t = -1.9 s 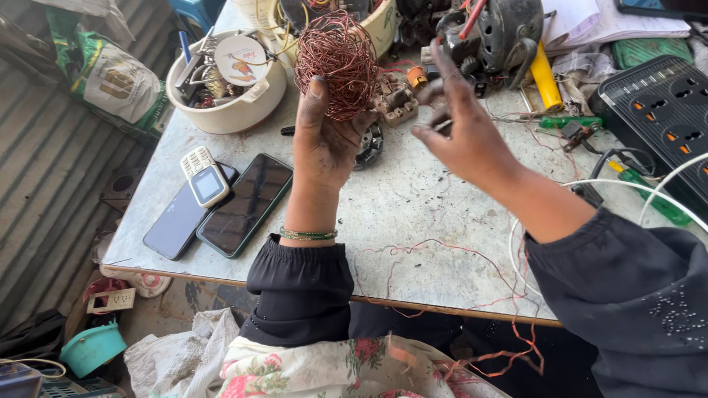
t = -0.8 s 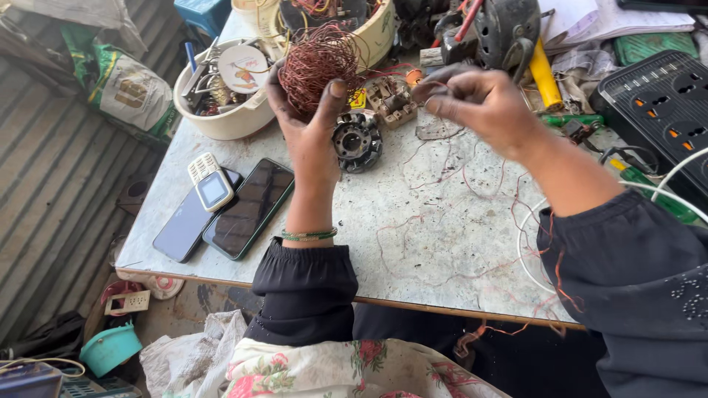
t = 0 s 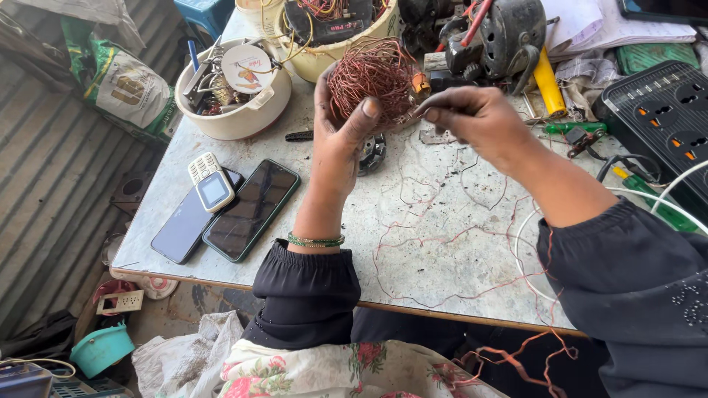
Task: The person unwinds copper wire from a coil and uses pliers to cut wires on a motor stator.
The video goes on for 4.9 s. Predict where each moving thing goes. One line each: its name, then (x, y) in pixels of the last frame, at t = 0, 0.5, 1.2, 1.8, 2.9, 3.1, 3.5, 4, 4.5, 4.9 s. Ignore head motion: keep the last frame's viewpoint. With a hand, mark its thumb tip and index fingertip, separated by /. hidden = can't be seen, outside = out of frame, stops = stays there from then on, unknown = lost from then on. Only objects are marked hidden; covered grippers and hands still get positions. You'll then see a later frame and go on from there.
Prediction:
ball of copper wire: (371, 81) (413, 111) (362, 70) (319, 69) (217, 92) (206, 105) (235, 147) (272, 265) (283, 308) (307, 322)
left hand: (372, 105)/(352, 62) (414, 149)/(389, 74) (372, 91)/(337, 60) (319, 75)/(306, 62) (233, 91)/(203, 114) (222, 100)/(194, 145) (250, 150)/(207, 151) (299, 284)/(239, 246) (292, 362)/(269, 266) (280, 373)/(315, 279)
right hand: (431, 120)/(424, 116) (416, 150)/(410, 127) (404, 141)/(416, 122) (485, 79)/(470, 81) outside outside outside outside/(474, 374) (379, 392)/(421, 348) (391, 310)/(432, 279)

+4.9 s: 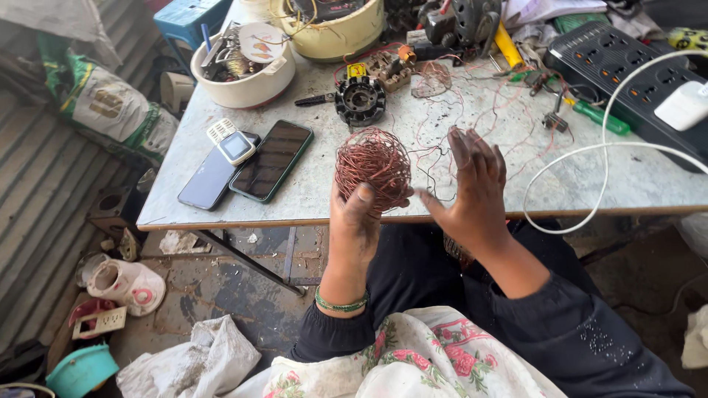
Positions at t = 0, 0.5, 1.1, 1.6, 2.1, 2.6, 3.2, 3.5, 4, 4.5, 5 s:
ball of copper wire: (373, 168) (335, 139) (360, 148) (380, 151) (329, 152) (325, 153) (380, 150) (332, 145) (358, 147) (371, 150) (422, 178)
left hand: (365, 189)/(368, 151) (337, 152)/(326, 127) (385, 159)/(341, 130) (398, 165)/(362, 133) (353, 155)/(310, 136) (339, 158)/(312, 141) (383, 160)/(373, 140) (319, 153)/(341, 138) (379, 151)/(339, 135) (403, 159)/(344, 142) (433, 206)/(423, 151)
right hand: (419, 191)/(455, 133) (469, 166)/(456, 156) (458, 201)/(452, 184) (481, 182)/(469, 173) (489, 190)/(494, 150) (470, 165)/(471, 136) (438, 173)/(428, 157) (430, 191)/(423, 171) (437, 197)/(414, 165) (414, 244)/(400, 190) (472, 184)/(473, 170)

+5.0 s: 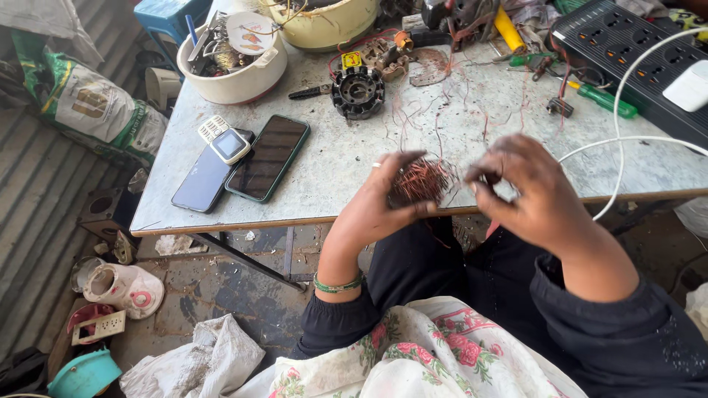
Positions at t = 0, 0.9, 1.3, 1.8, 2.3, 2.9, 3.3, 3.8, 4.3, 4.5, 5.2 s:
ball of copper wire: (421, 182) (436, 192) (370, 157) (359, 149) (379, 166) (355, 152) (388, 163) (392, 202) (359, 138) (367, 141) (402, 163)
left hand: (433, 211)/(422, 154) (454, 236)/(444, 149) (377, 173)/(363, 131) (379, 164)/(337, 128) (396, 192)/(362, 134) (385, 173)/(329, 127) (415, 181)/(374, 127) (397, 236)/(393, 159) (359, 151)/(332, 128) (383, 154)/(338, 121) (418, 175)/(393, 128)
right hand: (475, 189)/(475, 174) (450, 157)/(439, 150) (474, 144)/(472, 103) (492, 200)/(601, 125) (400, 262)/(473, 115) (403, 197)/(397, 188) (430, 208)/(427, 190) (420, 193)/(400, 151) (382, 192)/(383, 142) (403, 195)/(417, 128) (435, 174)/(422, 121)

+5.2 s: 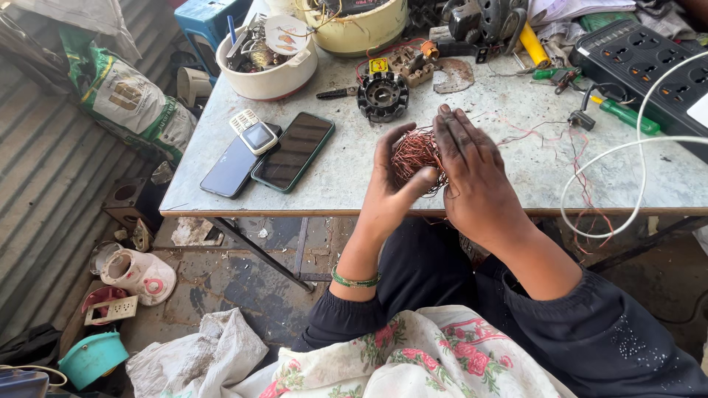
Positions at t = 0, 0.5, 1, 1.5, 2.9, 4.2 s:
ball of copper wire: (418, 161) (423, 165) (424, 165) (430, 162) (357, 158) (384, 181)
left hand: (434, 174)/(411, 127) (409, 160)/(415, 128) (419, 181)/(411, 130) (405, 181)/(403, 137) (338, 174)/(348, 136) (357, 184)/(366, 122)
right hand: (451, 174)/(440, 120) (452, 179)/(445, 125) (458, 179)/(452, 127) (425, 213)/(462, 113) (413, 225)/(411, 162) (419, 165)/(413, 152)

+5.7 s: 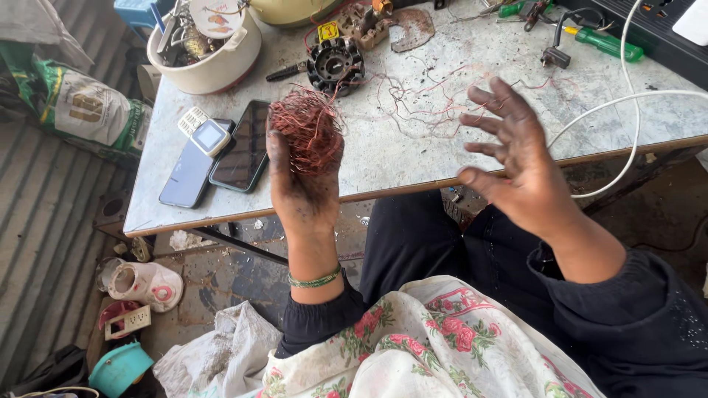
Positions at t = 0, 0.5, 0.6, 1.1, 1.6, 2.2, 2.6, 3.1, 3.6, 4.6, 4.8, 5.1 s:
ball of copper wire: (306, 130) (263, 149) (226, 153) (106, 205) (153, 177) (335, 126) (411, 189) (304, 132) (316, 140) (299, 144) (330, 175) (269, 163)
left hand: (270, 139)/(277, 106) (215, 152)/(243, 120) (187, 160)/(217, 125) (69, 238)/(75, 195) (113, 191)/(130, 170) (326, 132)/(305, 100) (383, 176)/(407, 130) (271, 143)/(287, 114) (321, 139)/(293, 119) (325, 152)/(270, 109) (351, 212)/(303, 126) (265, 189)/(232, 129)
right hand: (461, 174)/(497, 83) (520, 110)/(508, 105) (526, 100)/(519, 100) (541, 108)/(539, 93) (532, 104)/(537, 80) (425, 132)/(479, 29) (438, 69)/(439, 59) (400, 150)/(387, 127) (393, 199)/(371, 152) (424, 217)/(490, 58) (365, 211)/(367, 72) (360, 173)/(347, 113)

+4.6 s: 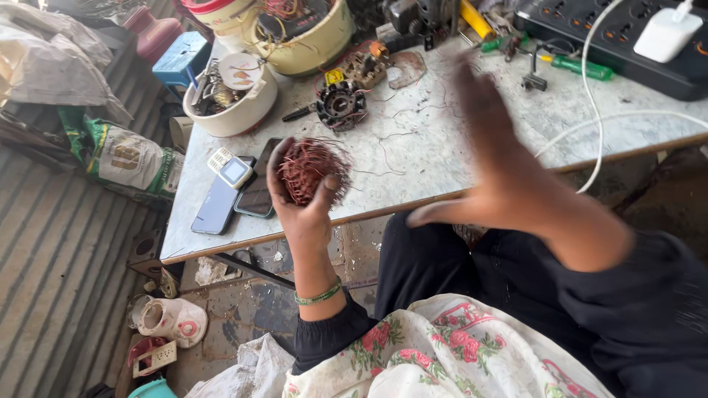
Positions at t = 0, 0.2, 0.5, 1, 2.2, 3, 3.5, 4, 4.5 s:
ball of copper wire: (313, 172) (338, 195) (288, 187) (281, 176) (337, 169) (320, 170) (405, 237) (322, 192) (258, 192)
left hand: (334, 177)/(288, 145) (356, 224)/(315, 156) (284, 207)/(258, 162) (292, 178)/(244, 167) (357, 179)/(339, 144) (348, 170)/(316, 142) (402, 248)/(416, 200) (289, 196)/(295, 138) (222, 201)/(249, 161)
right hand: (419, 226)/(452, 94) (371, 228)/(365, 110) (366, 197)/(353, 145) (372, 202)/(366, 191) (401, 226)/(379, 147) (420, 182)/(413, 169) (441, 95)/(427, 77) (404, 173)/(405, 151) (424, 182)/(416, 165)

